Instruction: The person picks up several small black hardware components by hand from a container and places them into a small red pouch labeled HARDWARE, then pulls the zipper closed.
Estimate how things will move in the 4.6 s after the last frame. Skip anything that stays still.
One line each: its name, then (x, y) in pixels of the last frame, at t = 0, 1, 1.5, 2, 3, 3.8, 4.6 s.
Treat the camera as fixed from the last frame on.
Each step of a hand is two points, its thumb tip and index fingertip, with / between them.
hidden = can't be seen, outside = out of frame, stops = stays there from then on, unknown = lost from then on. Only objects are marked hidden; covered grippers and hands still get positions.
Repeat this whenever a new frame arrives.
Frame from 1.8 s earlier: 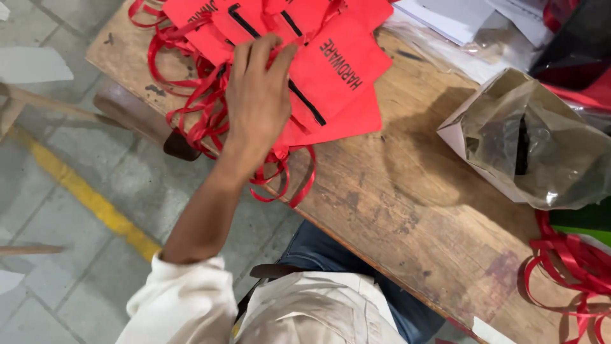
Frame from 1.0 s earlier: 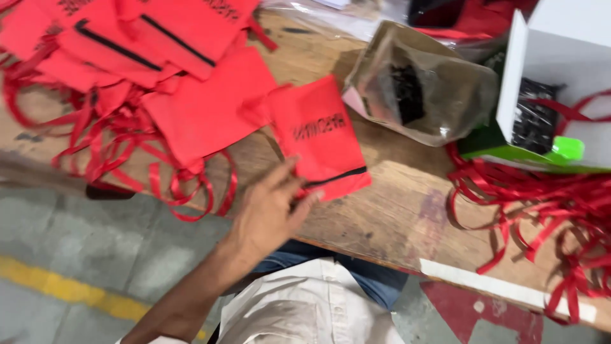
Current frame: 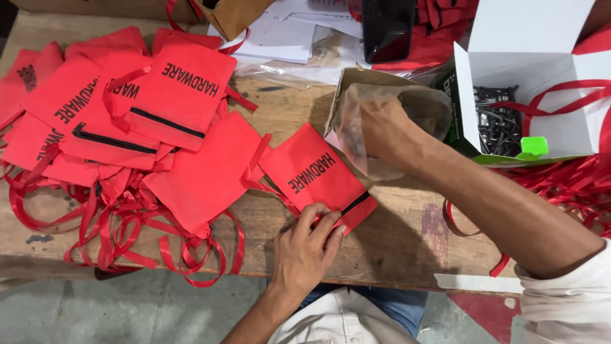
handful of small black screws: hidden (423, 185) (413, 217) (442, 204) (414, 222) (408, 219) (408, 220)
left hand: (342, 229)/(336, 215) (375, 210)/(404, 210) (392, 192)/(424, 187) (400, 200)/(422, 180) (386, 198)/(424, 183) (371, 191)/(418, 181) (373, 193)/(418, 184)
right hand: (357, 137)/(362, 119) (423, 186)/(412, 174) (425, 219)/(419, 206) (471, 198)/(449, 187) (441, 242)/(429, 238) (444, 221)/(432, 213) (429, 212)/(422, 210)

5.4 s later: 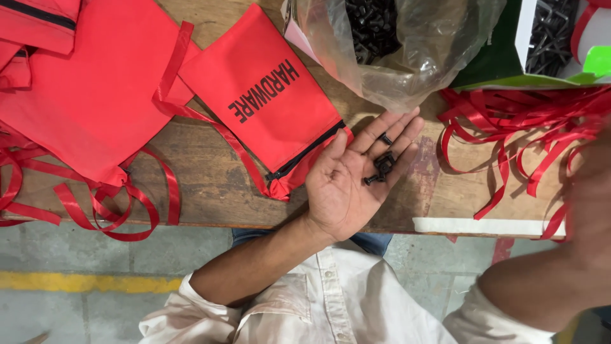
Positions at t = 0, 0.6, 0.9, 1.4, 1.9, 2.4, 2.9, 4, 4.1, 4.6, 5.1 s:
handful of small black screws: (382, 163) (388, 173) (385, 173) (385, 171) (386, 168) (384, 173) (383, 169) (377, 159) (375, 160) (418, 171) (460, 182)
left hand: (340, 129)/(396, 110) (344, 138)/(400, 123) (340, 139)/(396, 122) (335, 136)/(396, 116) (335, 135)/(396, 116) (336, 136)/(399, 118) (345, 135)/(401, 117) (345, 153)/(362, 114) (326, 152)/(360, 117) (402, 194)/(433, 145) (317, 159)/(317, 138)
right hand: (597, 155)/(555, 125) outside (499, 46)/(482, 22) (407, 210)/(385, 194) (407, 195)/(391, 177) (409, 192)/(394, 167) (425, 173)/(431, 144) (473, 152)/(399, 126) (478, 155)/(400, 124) (435, 154)/(392, 134) (466, 161)/(453, 146)

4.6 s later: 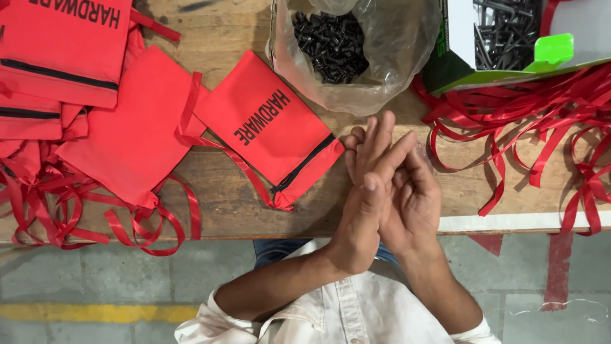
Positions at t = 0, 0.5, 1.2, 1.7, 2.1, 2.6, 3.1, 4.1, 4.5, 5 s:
red HARDWARE zipper pouch: (268, 127) (268, 127) (268, 124) (274, 119) (287, 134) (291, 139) (290, 161) (292, 160) (285, 162) (294, 164)
handful of small black screws: (401, 165) (445, 172) (403, 151) (348, 169) (332, 160) hidden hidden hidden hidden hidden
left hand: (363, 181)/(402, 137) (299, 160)/(298, 142) (302, 168)/(294, 162) (304, 155)/(292, 148) (317, 165)/(307, 158) (271, 157)/(255, 152) (271, 169)/(259, 166) (276, 168)/(262, 160) (278, 169)/(265, 161) (300, 181)/(296, 153)
right hand: (420, 148)/(378, 134) (449, 151)/(432, 138) (409, 137)/(395, 148) (388, 135)/(331, 146) (366, 119)/(316, 125) (367, 99)/(270, 111) (461, 95)/(441, 68) (532, 5)/(526, 11) (332, 172)/(313, 153) (359, 182)/(345, 173)

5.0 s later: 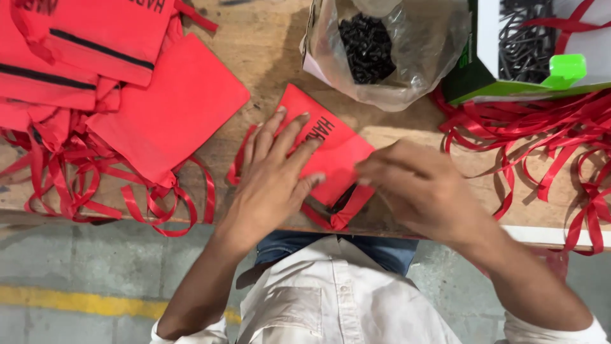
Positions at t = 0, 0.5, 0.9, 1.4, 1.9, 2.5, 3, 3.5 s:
red HARDWARE zipper pouch: (315, 153) (320, 143) (319, 142) (324, 148) (321, 149) (370, 153) outside outside
left hand: (319, 170)/(318, 143) (319, 178)/(321, 150) (318, 177)/(318, 150) (324, 214)/(329, 204) (327, 222)/(338, 213) (318, 227)/(323, 219) (308, 221)/(310, 212) (309, 222)/(312, 213)
right hand: (379, 176)/(368, 164) (334, 229)/(337, 209) (343, 218)/(336, 200) (352, 220)/(341, 199) (370, 198)/(368, 186) (468, 197)/(480, 168) outside outside

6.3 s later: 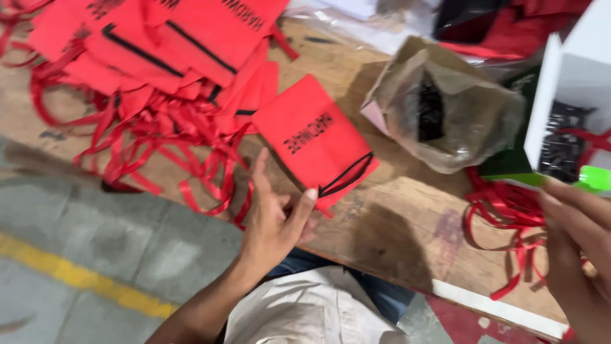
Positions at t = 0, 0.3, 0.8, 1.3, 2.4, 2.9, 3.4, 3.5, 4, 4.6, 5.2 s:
handful of small black screws: hidden hidden hidden (424, 100) (397, 202) (395, 203) (418, 205) (417, 205) (413, 201) (398, 202) (408, 205)
left hand: (310, 189)/(275, 150) (318, 186)/(312, 160) (321, 187)/(312, 162) (345, 203)/(343, 181) (376, 175)/(401, 180) (376, 172)/(416, 174) (376, 168)/(417, 169) (375, 169)/(417, 168) (379, 173)/(418, 174) (387, 175)/(423, 179) (433, 197)/(448, 191)
right hand: (562, 209)/(558, 193) (403, 133)/(398, 107) (387, 119)/(393, 109) (421, 109)/(420, 91) (403, 203)/(394, 184) (412, 200)/(407, 184) (492, 203)/(430, 187) (480, 204)/(429, 188) (443, 207)/(430, 184) (523, 146)/(535, 117) (470, 213)/(452, 193)

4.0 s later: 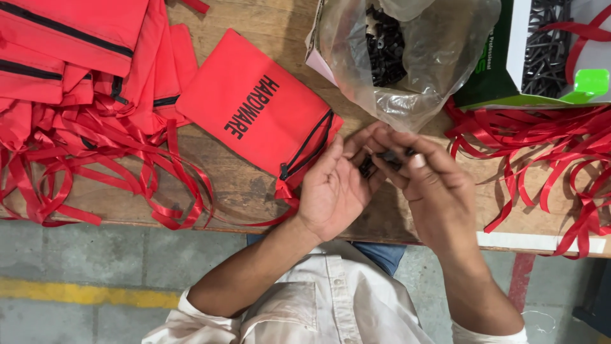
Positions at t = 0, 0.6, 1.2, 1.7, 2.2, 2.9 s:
handful of small black screws: (380, 161) (364, 165) (375, 167) (386, 169) (391, 171) (372, 162)
left hand: (335, 138)/(379, 125) (344, 139)/(385, 130) (401, 155)/(416, 141) (375, 160)/(393, 145) (395, 180)/(410, 162) (304, 145)/(354, 125)
right hand: (414, 159)/(395, 136) (501, 74)/(511, 28) (444, 153)/(420, 136) (441, 150)/(393, 143) (434, 151)/(387, 140) (465, 148)/(391, 128)

